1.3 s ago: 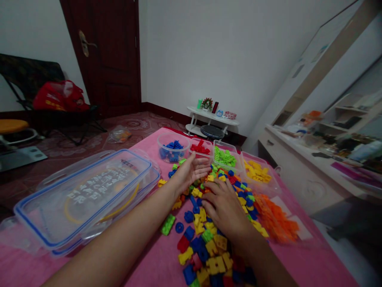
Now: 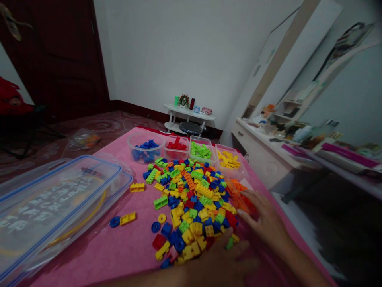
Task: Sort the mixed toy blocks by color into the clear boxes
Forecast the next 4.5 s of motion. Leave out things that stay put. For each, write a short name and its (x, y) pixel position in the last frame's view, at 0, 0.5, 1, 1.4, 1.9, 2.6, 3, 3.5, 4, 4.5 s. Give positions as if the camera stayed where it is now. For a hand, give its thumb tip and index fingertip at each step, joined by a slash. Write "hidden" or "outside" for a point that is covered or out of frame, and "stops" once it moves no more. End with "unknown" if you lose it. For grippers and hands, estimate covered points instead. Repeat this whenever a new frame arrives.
pile of mixed toy blocks: (192, 204) (184, 197) (186, 203) (183, 205) (187, 207) stops
long orange block: (189, 180) (189, 180) (189, 180) (189, 180) (189, 180) (189, 171) (190, 173) (241, 159) hidden hidden
long yellow block: (204, 191) (204, 191) (204, 191) (204, 191) (204, 191) (204, 191) (204, 191) (204, 191) (204, 191) (197, 178)
left hand: outside (216, 219)/(224, 208) (189, 172)/(191, 171) (178, 180)/(184, 171) (179, 181)/(185, 173) (182, 172)/(187, 169) (188, 170)/(183, 178) (189, 171)/(191, 173) (194, 186)/(200, 181) (192, 172)/(193, 175)
right hand: (240, 208)/(239, 194) (248, 213)/(248, 204) (215, 203)/(220, 185) (189, 184)/(188, 172) (199, 177)/(196, 169) (196, 173)/(195, 164) (196, 173)/(194, 167) (240, 158)/(240, 152) (221, 189)/(218, 183) (217, 186)/(214, 184)

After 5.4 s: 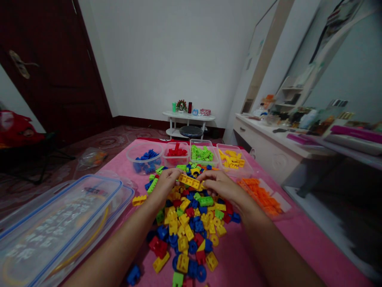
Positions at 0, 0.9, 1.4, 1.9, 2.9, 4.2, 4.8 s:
left hand: (182, 172)/(185, 176) (179, 165)/(180, 174) (188, 179)/(188, 172) (188, 183)/(188, 178) (180, 177)/(183, 168) (181, 173)/(183, 171) (181, 173)/(183, 172)
right hand: (204, 185)/(196, 183) (199, 168)/(192, 173) unknown

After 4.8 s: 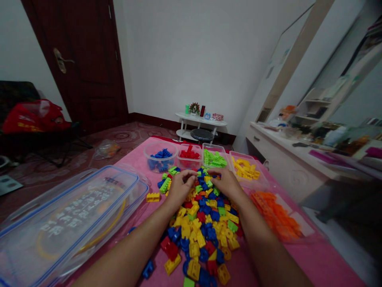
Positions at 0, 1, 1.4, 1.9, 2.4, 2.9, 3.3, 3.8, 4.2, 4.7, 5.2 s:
pile of mixed toy blocks: (202, 222) (202, 222) (210, 216) (211, 225) stops
handful of yellow blocks: hidden hidden hidden hidden hidden hidden hidden hidden (193, 191) (195, 188) (198, 183)
left hand: (196, 176)/(198, 175) (169, 152)/(175, 152) (176, 155)/(179, 154) (193, 185)/(193, 181) (186, 193)/(188, 187) (193, 197)/(195, 195) (184, 184)/(181, 182) (181, 193)/(178, 189) (181, 199)/(180, 194) (186, 188)/(186, 187) (189, 194)/(186, 188)
right hand: (214, 179)/(207, 172) outside/(139, 282) (182, 215)/(176, 215) (216, 192)/(212, 188) (219, 196)/(220, 194) (223, 195)/(222, 192) (220, 196)/(218, 190) (200, 205)/(196, 204) (202, 198)/(197, 193) (202, 192)/(198, 186) (201, 184)/(198, 180)

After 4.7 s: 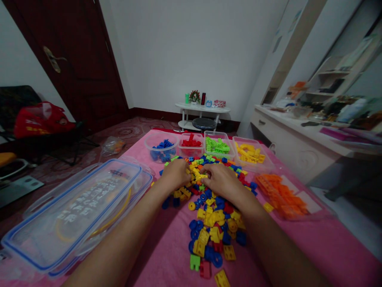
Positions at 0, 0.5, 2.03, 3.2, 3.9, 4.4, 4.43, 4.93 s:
handful of yellow blocks: (198, 175) (200, 169) (200, 165) hidden hidden hidden hidden hidden
left hand: (188, 175)/(189, 174) (192, 180)/(189, 175) (182, 147)/(200, 151) (193, 166)/(198, 163) (183, 178)/(188, 171) (186, 172)/(190, 169) (186, 174)/(190, 171) (182, 178)/(187, 178)
right hand: (204, 178)/(201, 173) (203, 169)/(200, 167) (200, 162)/(201, 162) unknown

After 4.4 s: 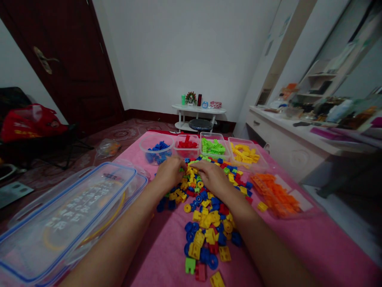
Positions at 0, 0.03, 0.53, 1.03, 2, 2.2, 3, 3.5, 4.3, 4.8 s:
handful of yellow blocks: hidden hidden hidden (208, 160) (210, 160) (209, 161) (204, 163) (198, 167) (239, 143) hidden
left hand: (182, 174)/(185, 171) (182, 176)/(186, 173) (177, 180)/(182, 180) (178, 205)/(183, 193) (179, 202)/(182, 199) (182, 193)/(183, 189) (183, 153)/(189, 154) (193, 161)/(198, 154) (203, 178)/(204, 165) (203, 183)/(206, 172)
right hand: (201, 172)/(190, 166) (200, 173)/(189, 169) (199, 179)/(192, 175) (207, 161)/(206, 158) (210, 158)/(213, 160) unknown

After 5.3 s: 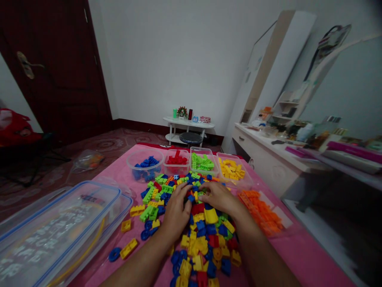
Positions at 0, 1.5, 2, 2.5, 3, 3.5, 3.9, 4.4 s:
left hand: (188, 202)/(194, 187) (175, 184)/(176, 182) (187, 181)/(187, 182) (192, 197)/(188, 184) (193, 198)/(188, 186) (192, 192)/(186, 200) (188, 192)/(191, 189) (182, 202)/(191, 199)
right hand: (202, 197)/(200, 190) (198, 189)/(195, 185) (187, 189)/(188, 183) unknown

